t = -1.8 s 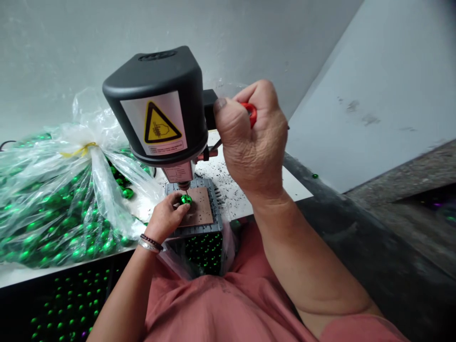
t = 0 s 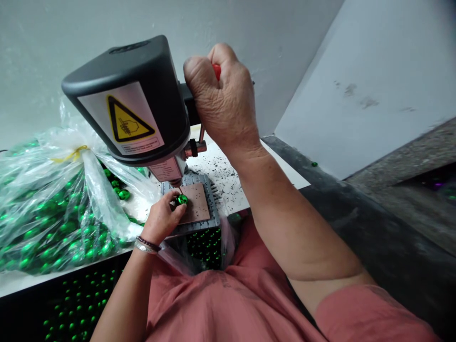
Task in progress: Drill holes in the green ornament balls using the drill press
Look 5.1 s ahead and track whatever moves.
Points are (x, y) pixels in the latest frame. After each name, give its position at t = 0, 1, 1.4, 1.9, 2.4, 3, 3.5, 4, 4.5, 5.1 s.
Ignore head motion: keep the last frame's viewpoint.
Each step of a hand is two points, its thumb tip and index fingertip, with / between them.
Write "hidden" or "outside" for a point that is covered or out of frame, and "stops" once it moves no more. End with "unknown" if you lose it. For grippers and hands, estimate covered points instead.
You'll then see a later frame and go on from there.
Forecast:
drill press lever with red knob: (215, 73) (229, 180) (228, 190) (230, 182) (223, 99) (224, 106) (226, 114) (227, 117) (227, 119) (228, 124)
green ornament ball: (182, 199) (185, 199) (185, 200) (185, 200) (200, 252) hidden hidden hidden hidden hidden
green ornament ball: hidden hidden hidden hidden hidden (173, 210) (182, 201) (184, 200) (179, 199) (186, 199)
left hand: (184, 205)/(182, 196) (189, 204)/(189, 198) (189, 204)/(188, 201) (189, 204)/(187, 200) (195, 228)/(192, 214) (172, 209)/(173, 199) (188, 203)/(182, 192) (188, 204)/(183, 191) (182, 203)/(180, 192) (191, 205)/(186, 191)
right hand: (190, 52)/(214, 82) (209, 174)/(214, 176) (211, 186)/(212, 179) (211, 173)/(212, 173) (196, 87)/(211, 111) (194, 94)/(210, 116) (196, 104)/(211, 121) (199, 106)/(213, 123) (198, 107)/(213, 124) (199, 114)/(214, 129)

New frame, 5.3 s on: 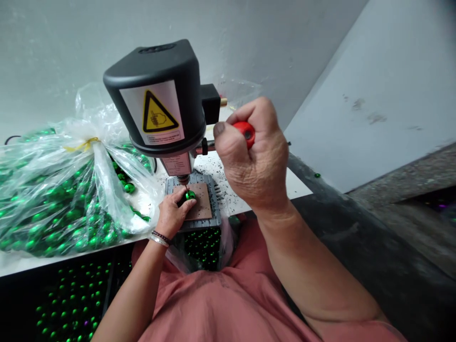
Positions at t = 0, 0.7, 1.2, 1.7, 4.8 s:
drill press lever with red knob: (244, 134) (238, 187) (241, 102) (230, 79) hidden
clear plastic bag of green balls: (73, 192) (73, 192) (73, 192) (73, 192) (59, 189)
left hand: (194, 201)/(191, 188) (192, 202)/(188, 189) (192, 201)/(188, 194) (191, 248)/(197, 226) outside
right hand: (221, 125)/(230, 135) (221, 182)/(224, 179) (220, 94)/(230, 116) (212, 69)/(227, 95) (89, 176)/(120, 150)

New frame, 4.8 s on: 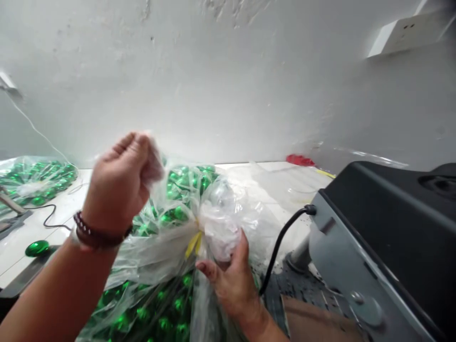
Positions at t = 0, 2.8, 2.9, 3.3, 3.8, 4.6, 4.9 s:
clear plastic bag of green balls: (167, 261) (165, 236) (162, 236) (165, 246) (174, 248) stops
right hand: (202, 260)/(231, 226) (180, 259)/(181, 224) (199, 302)/(199, 260) outside/(235, 341) outside outside outside

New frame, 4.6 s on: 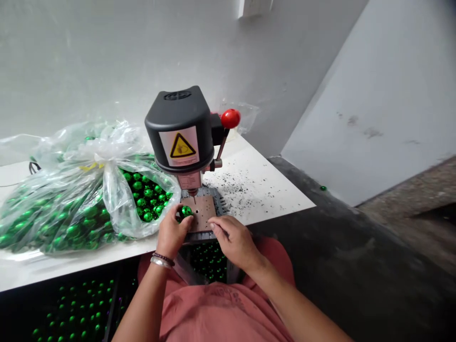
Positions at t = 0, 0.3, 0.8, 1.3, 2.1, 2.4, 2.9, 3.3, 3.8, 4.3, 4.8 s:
drill press lever with red knob: (230, 119) (230, 119) (230, 119) (230, 119) (230, 119) (230, 119) (231, 115) (246, 183) (241, 201) (245, 193) (242, 138)
green ornament ball: (185, 212) (194, 210) (195, 212) (194, 208) (197, 206) (198, 209) (197, 209) (198, 210) (198, 209) (198, 210) (202, 245)
left hand: (191, 216)/(186, 206) (194, 216)/(193, 202) (193, 217)/(192, 205) (196, 214)/(193, 202) (198, 213)/(197, 201) (199, 215)/(196, 202) (199, 215)/(196, 202) (199, 216)/(196, 202) (200, 216)/(196, 203) (200, 215)/(197, 202) (203, 249)/(202, 231)
right hand: (215, 226)/(208, 222) (211, 218)/(206, 215) (201, 214)/(199, 212) (204, 215)/(202, 215) (198, 208)/(197, 204) (240, 156)/(231, 155) (208, 98)/(222, 130) (229, 172)/(237, 188) (230, 189)/(231, 194) (231, 180)/(231, 184) (234, 122)/(232, 141)

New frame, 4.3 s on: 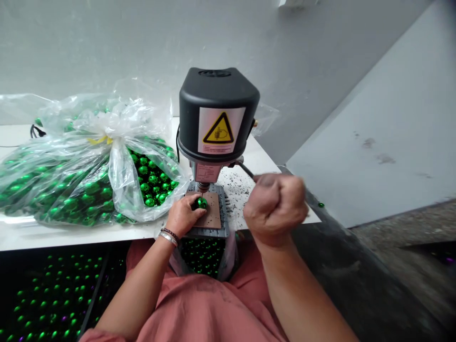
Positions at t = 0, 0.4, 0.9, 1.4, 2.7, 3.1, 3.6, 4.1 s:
drill press lever with red knob: (272, 195) (287, 132) (289, 133) (290, 134) (282, 170) (270, 195) (255, 210) (285, 119)
green ornament ball: (202, 203) (203, 239) hidden hidden hidden hidden hidden hidden
green ornament ball: hidden hidden (189, 212) hidden (202, 203) (202, 203) (202, 203) (201, 228)
left hand: (204, 209)/(201, 196) (204, 244)/(204, 226) (193, 206)/(193, 201) unknown
right hand: (258, 178)/(256, 182) (287, 110)/(271, 134) (289, 117)/(271, 138) (288, 117)/(274, 138) (272, 155)/(267, 166) (253, 183)/(258, 188) (244, 199)/(248, 201) (272, 92)/(271, 123)

